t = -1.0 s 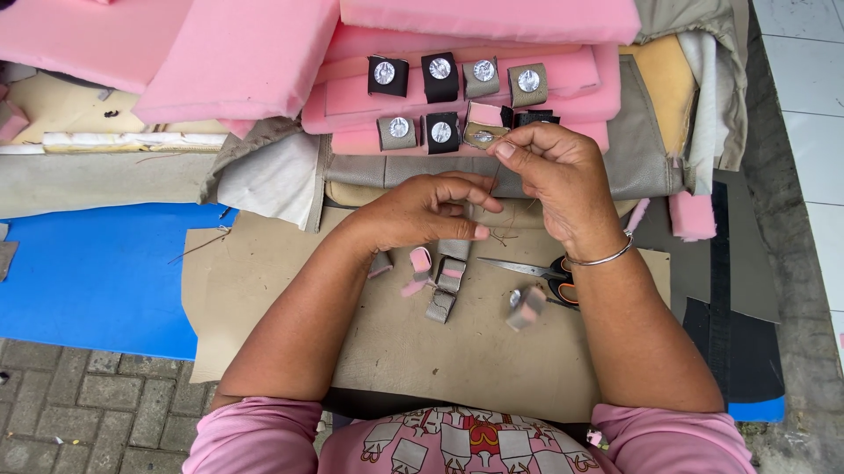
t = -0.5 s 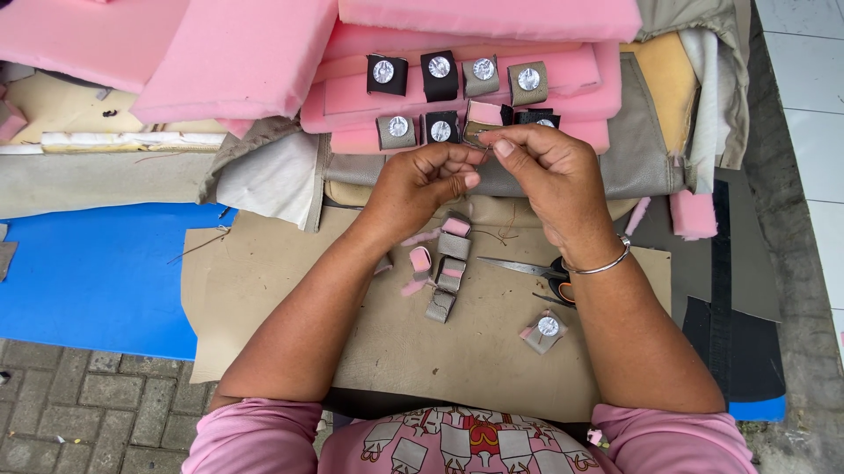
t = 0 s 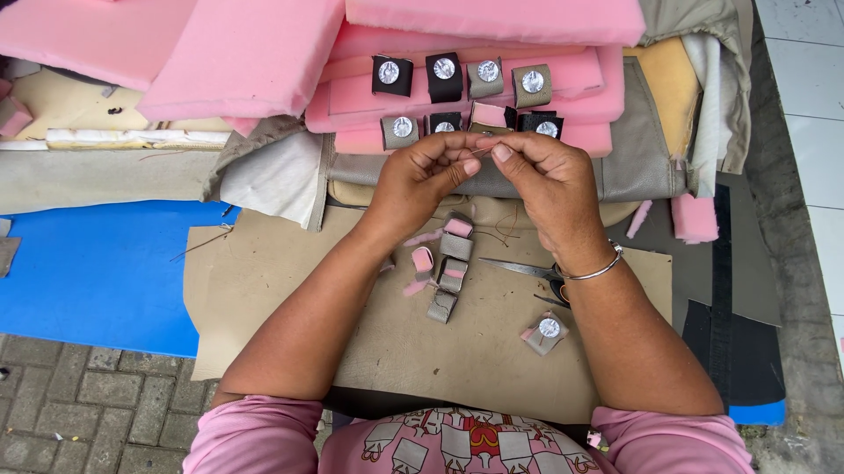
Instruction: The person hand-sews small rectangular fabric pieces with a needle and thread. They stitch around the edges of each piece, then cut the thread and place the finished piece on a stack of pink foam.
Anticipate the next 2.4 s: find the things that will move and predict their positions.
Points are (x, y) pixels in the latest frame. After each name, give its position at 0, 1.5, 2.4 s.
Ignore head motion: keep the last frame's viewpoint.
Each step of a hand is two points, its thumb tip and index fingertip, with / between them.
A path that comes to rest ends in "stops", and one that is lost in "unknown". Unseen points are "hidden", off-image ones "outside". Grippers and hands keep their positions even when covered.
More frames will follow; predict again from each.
needle with brown thread: (481, 150) (469, 148) (501, 141)
left hand: (483, 165)/(485, 137) (461, 143)/(459, 154) (449, 156)/(481, 143)
right hand: (489, 144)/(478, 133) (485, 167)/(492, 112) (526, 139)/(521, 139)

